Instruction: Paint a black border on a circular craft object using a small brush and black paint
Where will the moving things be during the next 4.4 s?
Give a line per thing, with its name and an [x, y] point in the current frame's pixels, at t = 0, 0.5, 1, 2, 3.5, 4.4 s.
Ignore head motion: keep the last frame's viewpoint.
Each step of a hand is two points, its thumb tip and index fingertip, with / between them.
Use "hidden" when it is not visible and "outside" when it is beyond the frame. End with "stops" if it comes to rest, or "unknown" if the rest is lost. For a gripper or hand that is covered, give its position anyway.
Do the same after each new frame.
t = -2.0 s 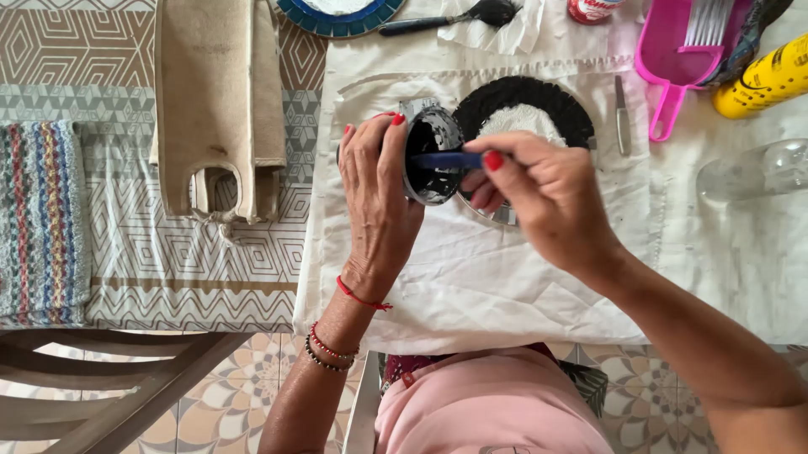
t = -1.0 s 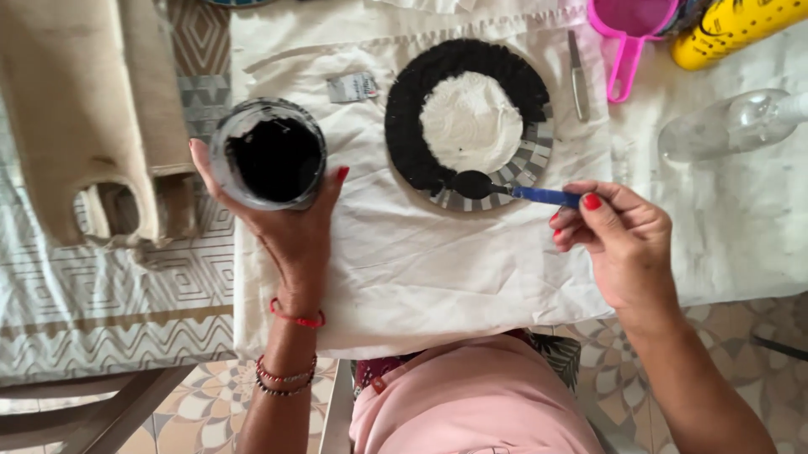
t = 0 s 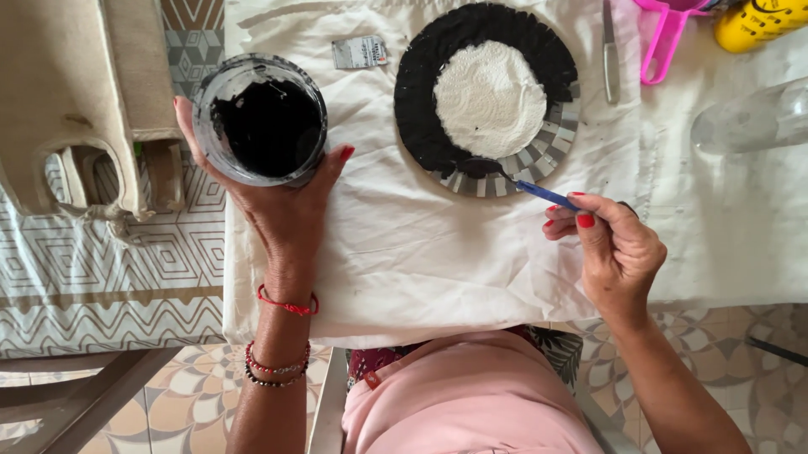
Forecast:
blue-handled spoon: [525, 185] [514, 186] [511, 186] [525, 193] [553, 203] [535, 208]
left hand: [349, 146]/[180, 114] [349, 143]/[186, 110] [347, 142]/[187, 112] [345, 143]/[186, 111] [335, 151]/[232, 123] [333, 155]/[241, 125]
right hand: [582, 216]/[575, 200] [571, 219]/[565, 200] [568, 222]/[558, 207] [585, 222]/[574, 211] [599, 247]/[589, 229] [577, 261]/[569, 241]

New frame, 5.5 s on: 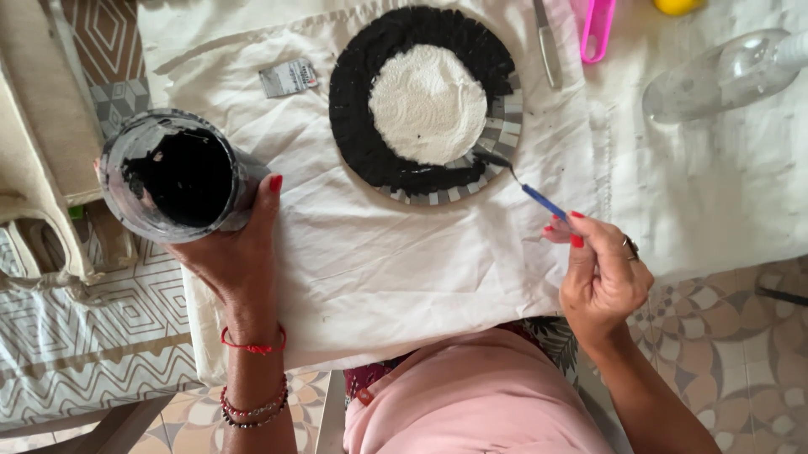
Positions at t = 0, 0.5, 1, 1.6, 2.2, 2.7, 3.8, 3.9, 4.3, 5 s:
blue-handled spoon: [528, 190] [532, 186] [535, 180] [531, 180] [513, 188] [497, 201] [494, 204] [499, 199] [491, 203] [487, 207]
left hand: [271, 176]/[149, 176] [271, 174]/[151, 175] [271, 172]/[147, 176] [270, 173]/[142, 171] [277, 171]/[129, 170] [275, 170]/[133, 166] [278, 170]/[132, 167] [275, 171]/[142, 171] [277, 169]/[130, 167] [278, 168]/[124, 167]
right hand: [582, 237]/[573, 222] [592, 220]/[577, 211] [593, 207]/[584, 198] [593, 200]/[584, 194] [572, 207]/[563, 199] [558, 217]/[547, 210] [555, 227]/[545, 216] [559, 226]/[552, 213] [550, 230]/[540, 219] [544, 236]/[536, 223]

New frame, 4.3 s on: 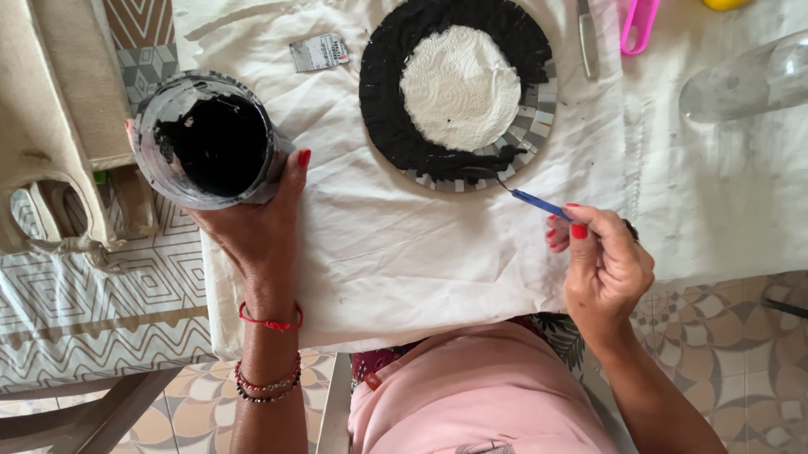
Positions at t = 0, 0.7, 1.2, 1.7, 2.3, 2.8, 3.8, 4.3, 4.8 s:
blue-handled spoon: [519, 194] [514, 198] [527, 201] [542, 202] [550, 204] [542, 209] [575, 167] [567, 175] [556, 189]
left hand: [302, 147]/[157, 136] [304, 146]/[152, 135] [300, 150]/[169, 141] [298, 149]/[169, 140] [298, 150]/[175, 142] stops
right hand: [579, 225]/[569, 213] [572, 230]/[564, 216] [587, 228]/[577, 216] [600, 234]/[590, 220] [615, 237]/[601, 222] [601, 241]/[590, 231] [640, 193]/[621, 185] [616, 217]/[611, 199] [607, 230]/[599, 208]

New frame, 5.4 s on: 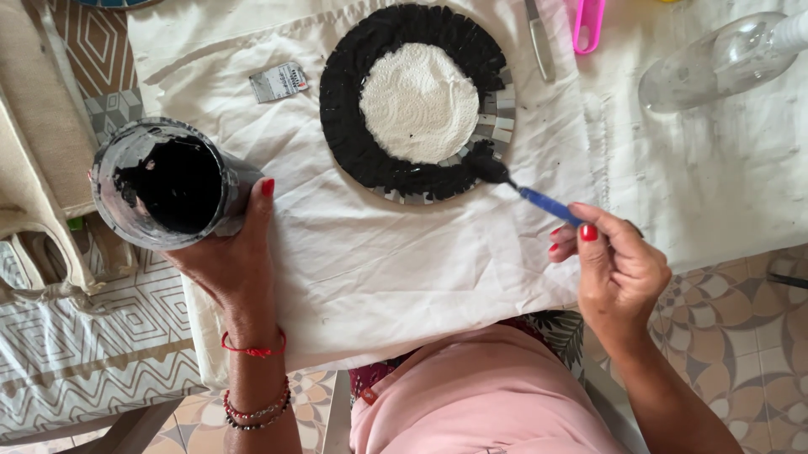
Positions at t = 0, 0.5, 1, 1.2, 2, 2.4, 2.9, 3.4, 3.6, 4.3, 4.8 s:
clear plastic jar of black paint: [169, 184] [168, 183] [167, 184] [168, 184] [173, 179] [175, 175] stops
blue-handled spoon: [529, 194] [517, 200] [513, 191] [535, 158] [478, 197] [454, 208] [442, 212] [449, 210] [447, 214] [452, 204] [440, 217]
left hand: [262, 179]/[143, 184] [263, 180]/[141, 185] [262, 181]/[142, 184] [261, 180]/[142, 182] [264, 178]/[146, 183] [269, 173]/[100, 182] stops
right hand: [582, 230]/[575, 209] [574, 232]/[565, 213] [576, 214]/[558, 209] [595, 178]/[579, 168] [536, 226]/[526, 209] [510, 238]/[501, 221] [501, 242]/[489, 227] [507, 243]/[494, 231] [505, 247]/[488, 236] [506, 241]/[486, 227] [493, 257]/[480, 236]

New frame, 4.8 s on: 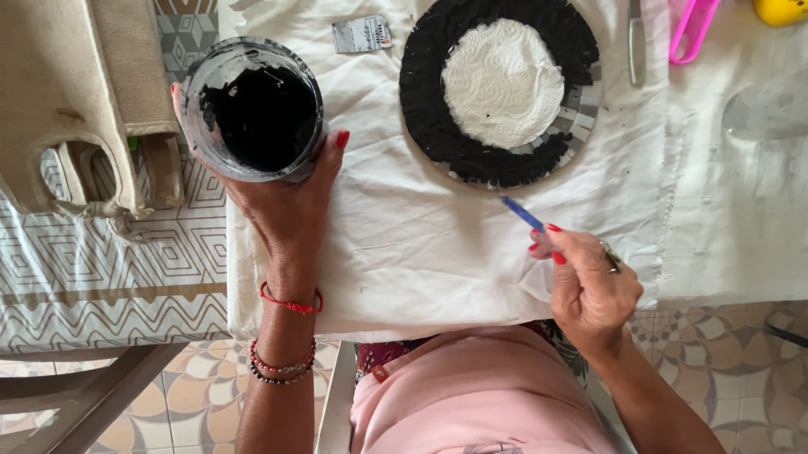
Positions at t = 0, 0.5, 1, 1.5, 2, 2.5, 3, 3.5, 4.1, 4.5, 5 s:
blue-handled spoon: [510, 204] [525, 201] [531, 202] [530, 203] [524, 201] [537, 202] [547, 205] [556, 206] [577, 204] [551, 200] [547, 210]
left hand: [342, 131]/[183, 103] [342, 130]/[181, 100] [341, 130]/[185, 102] [343, 129]/[181, 102] [342, 128]/[183, 102] [343, 128]/[181, 102] [340, 131]/[191, 111] [344, 128]/[180, 101] [339, 131]/[208, 109] stops
right hand: [561, 254]/[551, 231] [582, 247]/[573, 227] [584, 249]/[578, 226] [584, 246]/[577, 224] [584, 249]/[570, 229] [586, 249]/[582, 229] [605, 239]/[600, 222] [613, 239]/[609, 224] [640, 235]/[631, 222] [604, 247]/[596, 223] [599, 257]/[594, 235]

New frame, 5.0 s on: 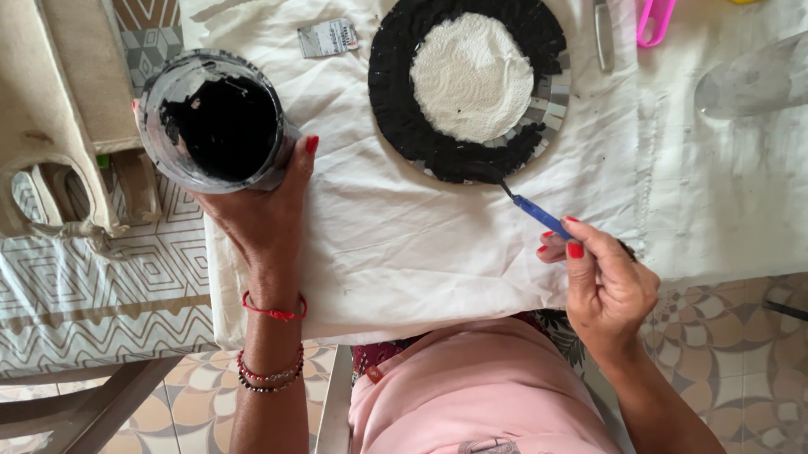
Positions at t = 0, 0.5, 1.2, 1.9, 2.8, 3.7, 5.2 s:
blue-handled spoon: [521, 202] [493, 191] [491, 197] [507, 183] [482, 181] [466, 177] [477, 183]
left hand: [307, 136]/[179, 124] [312, 133]/[146, 120] stops
right hand: [574, 245]/[569, 224] [550, 231]/[541, 210] [551, 233]/[543, 214] [559, 215]/[555, 198] [536, 207]/[529, 189] [520, 202]/[514, 182] [532, 207]/[523, 189]

